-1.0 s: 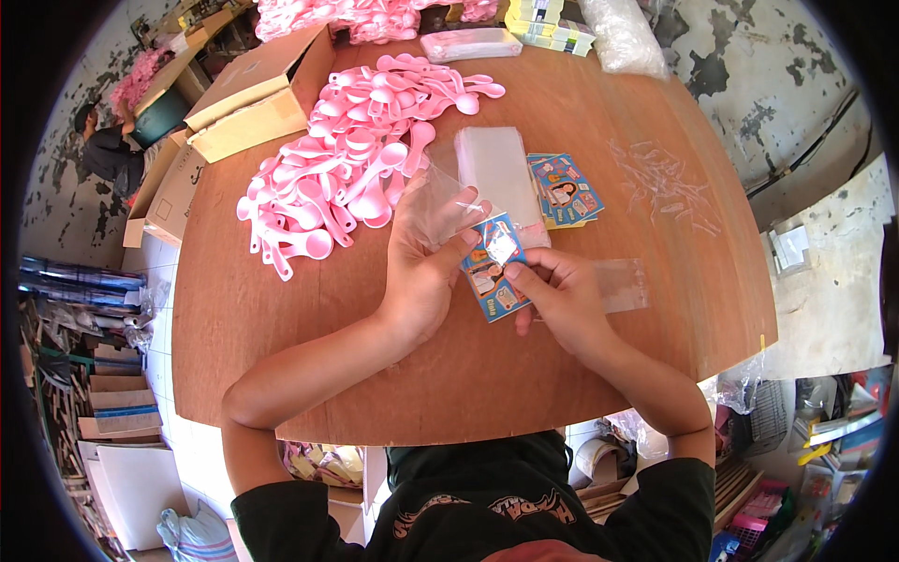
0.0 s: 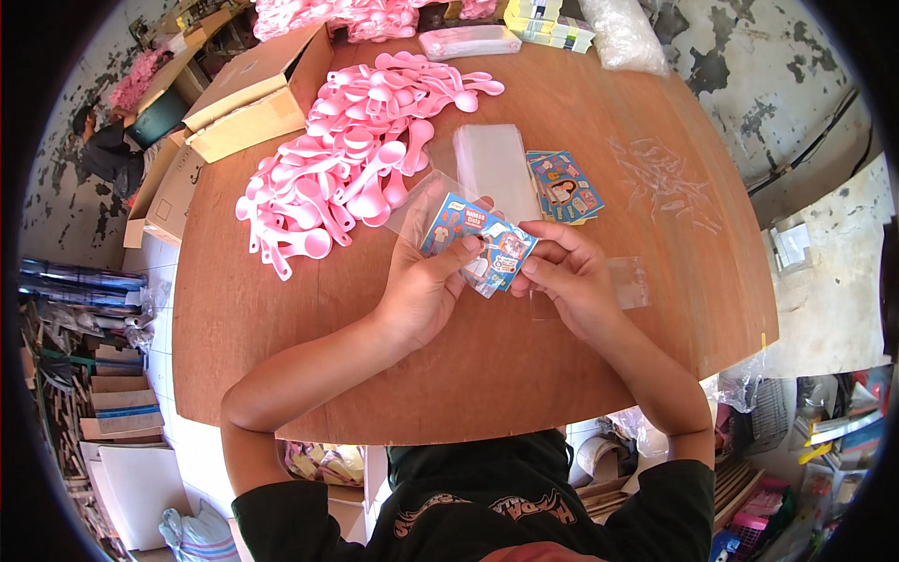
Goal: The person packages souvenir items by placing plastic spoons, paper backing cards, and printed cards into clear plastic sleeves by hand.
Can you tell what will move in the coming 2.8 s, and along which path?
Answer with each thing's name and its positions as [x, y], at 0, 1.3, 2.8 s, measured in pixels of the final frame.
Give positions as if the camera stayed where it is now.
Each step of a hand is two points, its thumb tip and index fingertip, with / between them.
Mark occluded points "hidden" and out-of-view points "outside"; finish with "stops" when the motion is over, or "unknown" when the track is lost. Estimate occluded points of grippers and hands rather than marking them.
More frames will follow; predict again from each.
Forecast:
blue printed card: [478, 243] [506, 251] [427, 246]
clear plastic sleeve: [449, 228] [495, 245] [447, 291]
left hand: [476, 236]/[451, 182] [473, 219]/[486, 196] [438, 236]/[460, 206]
right hand: [527, 260]/[517, 229] [527, 264]/[519, 250] [496, 361]/[493, 359]

